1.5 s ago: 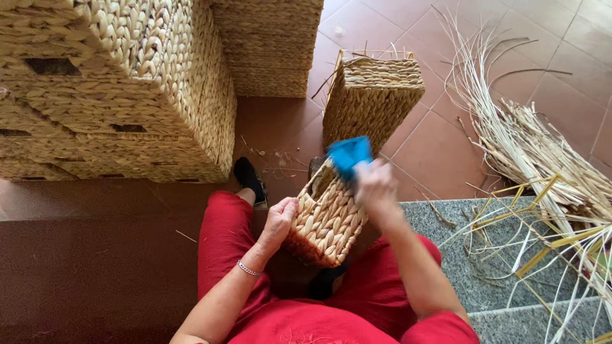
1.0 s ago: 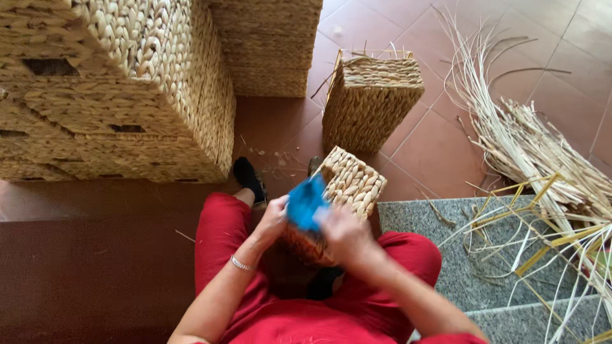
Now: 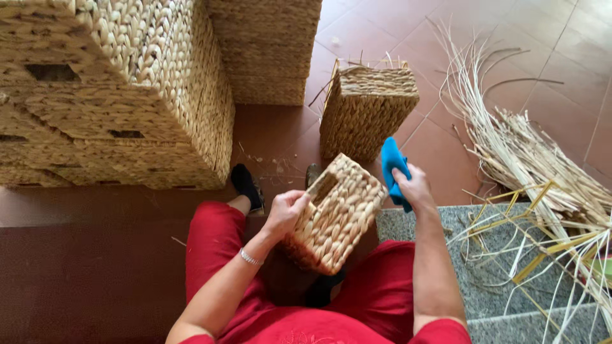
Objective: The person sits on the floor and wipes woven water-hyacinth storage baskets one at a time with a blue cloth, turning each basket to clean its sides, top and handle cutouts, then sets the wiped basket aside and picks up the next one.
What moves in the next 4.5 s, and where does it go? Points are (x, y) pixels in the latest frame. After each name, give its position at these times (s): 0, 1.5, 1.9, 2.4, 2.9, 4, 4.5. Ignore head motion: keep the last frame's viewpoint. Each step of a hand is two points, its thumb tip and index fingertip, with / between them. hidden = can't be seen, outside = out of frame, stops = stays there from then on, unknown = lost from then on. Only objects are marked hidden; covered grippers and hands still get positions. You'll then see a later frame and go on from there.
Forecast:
small woven water-hyacinth basket: (334, 214) (315, 230) (323, 214) (319, 218) (315, 219) (314, 222) (324, 210)
blue cloth: (395, 170) (341, 174) (277, 223) (303, 195) (357, 163) (339, 169) (270, 227)
left hand: (308, 197)/(312, 196) (278, 220)/(281, 230) (273, 214)/(274, 219) (276, 216)/(272, 221) (279, 210)/(273, 220) (275, 212)/(272, 221) (265, 199)/(271, 216)
right hand: (392, 170)/(396, 166) (344, 191)/(345, 178) (307, 237)/(293, 225) (316, 221)/(309, 207) (349, 186)/(349, 177) (350, 192)/(344, 179) (302, 233)/(289, 226)

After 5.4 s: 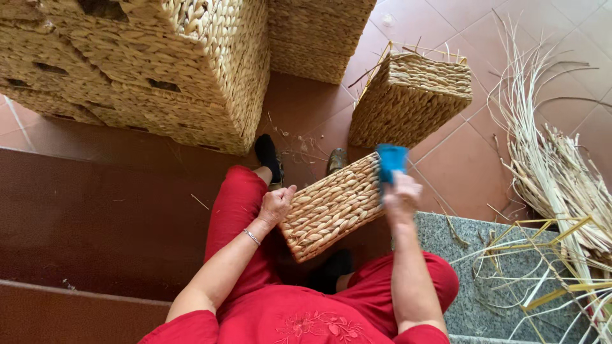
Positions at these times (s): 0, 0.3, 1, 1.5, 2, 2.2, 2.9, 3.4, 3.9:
small woven water-hyacinth basket: (337, 207) (339, 205) (340, 206) (329, 208) (332, 212) (331, 210) (361, 192) (362, 204) (359, 201)
blue cloth: (391, 162) (336, 181) (315, 190) (393, 166) (395, 181) (409, 203) (389, 222) (321, 228) (333, 210)
left hand: (294, 186)/(289, 199) (289, 181)/(288, 195) (292, 182)/(289, 196) (286, 185)/(286, 200) (285, 197)/(281, 206) (299, 191)/(297, 194) (298, 209)/(303, 207) (313, 197)/(324, 207) (324, 194)/(327, 192)
right hand: (385, 185)/(389, 174) (340, 212)/(339, 200) (331, 219)/(325, 207) (382, 188)/(386, 185) (392, 206)/(395, 195) (407, 203)/(409, 201) (391, 242)/(401, 232) (345, 248)/(340, 234) (349, 239)/(345, 222)

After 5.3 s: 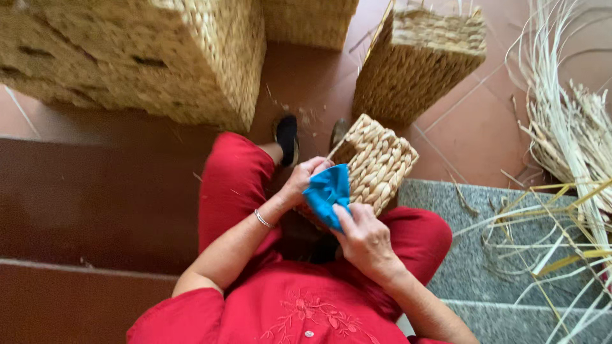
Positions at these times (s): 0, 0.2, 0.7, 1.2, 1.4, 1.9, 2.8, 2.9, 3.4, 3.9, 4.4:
small woven water-hyacinth basket: (368, 170) (362, 182) (370, 174) (362, 178) (368, 174) (372, 173) (352, 179) (363, 179) (332, 170) stops
blue cloth: (328, 194) (372, 157) (342, 195) (364, 163) (347, 176) (318, 207) (402, 164) (446, 167) (375, 176) (307, 152) (319, 157)
left hand: (328, 164)/(333, 166) (331, 169)/(335, 169) (335, 173)/(339, 171) (332, 171)/(335, 170) (331, 170)/(337, 169) (324, 166)/(332, 169) (320, 168)/(325, 175) (319, 167)/(326, 174) (278, 173)/(286, 176) (265, 172)/(272, 174) (272, 175)/(270, 165)
right hand: (345, 221)/(343, 204) (389, 187)/(390, 178) (353, 225)/(356, 203) (366, 198)/(370, 179) (366, 204)/(366, 185) (344, 225)/(338, 210) (395, 189)/(408, 178) (438, 180)/(446, 178) (375, 187)/(382, 185) (320, 178)/(325, 165) (325, 180)/(331, 166)

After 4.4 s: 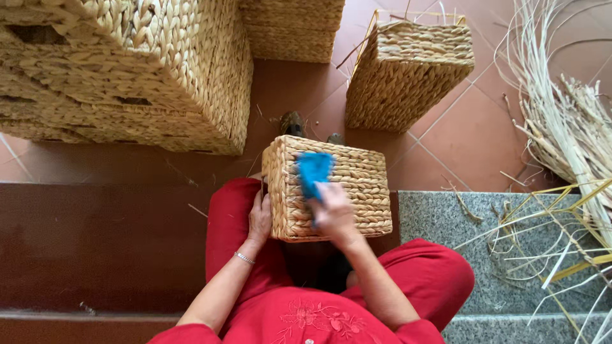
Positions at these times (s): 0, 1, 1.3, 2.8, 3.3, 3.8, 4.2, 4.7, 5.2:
small woven water-hyacinth basket: (327, 188) (325, 196) (327, 195) (343, 197) (346, 205) (350, 196) (362, 192) (352, 186) (358, 183)
blue cloth: (314, 176) (394, 183) (344, 181) (431, 215) (396, 186) (418, 176) (288, 206) (390, 162) (334, 172)
left hand: (269, 196)/(266, 185) (274, 182)/(270, 172) (298, 194)/(266, 168) (294, 234)/(274, 184) (294, 252)/(281, 204) (309, 247)/(280, 206) (307, 245)/(293, 211) (317, 229)/(286, 188) (309, 225)/(289, 192)
right hand: (321, 198)/(327, 184) (389, 185)/(399, 185) (339, 202)/(345, 194) (437, 206)/(434, 202) (392, 208)/(405, 196) (410, 193)/(415, 179) (318, 229)/(310, 216) (386, 189)/(397, 173) (354, 193)/(348, 185)

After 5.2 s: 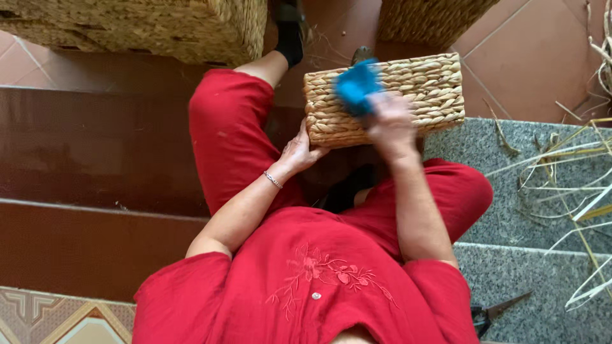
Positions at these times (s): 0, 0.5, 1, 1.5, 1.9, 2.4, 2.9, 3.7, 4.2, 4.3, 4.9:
small woven water-hyacinth basket: (384, 101) (384, 98) (383, 93) (379, 88) stops
blue cloth: (358, 88) (359, 90) (344, 90) (413, 74) (422, 78) (454, 76) (457, 75) (454, 75) (448, 73) (446, 73) (434, 78)
olive plastic sandal: (290, 17) (290, 17) (290, 17) (290, 17) (290, 17) (290, 17) (290, 17) (147, 87) (197, 89) (207, 91) (250, 119)
left hand: (326, 149)/(307, 113) (314, 151)/(302, 122) (323, 158)/(305, 130) (330, 168)/(315, 144) (185, 79)/(196, 88) (252, 130)/(246, 132) (177, 125)/(153, 112) (212, 95)/(204, 88) (241, 101)/(235, 93) (245, 102)/(240, 95) (266, 122)/(270, 115)
right hand: (378, 114)/(373, 103) (378, 115)/(379, 104) (352, 124)/(354, 108) (403, 107)/(413, 92) (417, 107)/(426, 91) (449, 103)/(463, 87) (452, 100)/(469, 85) (447, 98)/(466, 84) (441, 96)/(459, 79) (440, 97)/(458, 80) (426, 101)/(445, 85)

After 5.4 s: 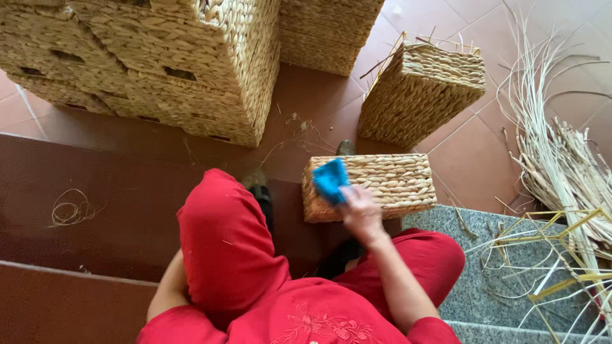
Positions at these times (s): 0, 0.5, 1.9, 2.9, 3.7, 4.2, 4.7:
small woven water-hyacinth basket: (369, 187) (369, 187) (371, 191) (365, 192) (356, 199) (365, 192) (374, 179)
blue cloth: (331, 181) (374, 168) (313, 184) (428, 168) (418, 189) (441, 187) (464, 176)
left hand: (238, 187)/(240, 184) (278, 164)/(271, 148) (327, 216)/(308, 184) (327, 222)/(307, 187) (316, 236)/(295, 200) (316, 232)/(299, 198) (311, 203)/(310, 190)
right hand: (349, 202)/(349, 190) (372, 193)/(372, 184) (337, 204)/(334, 196) (416, 180)/(422, 176) (395, 214)/(398, 205) (431, 196)/(438, 194) (463, 184)/(458, 177)

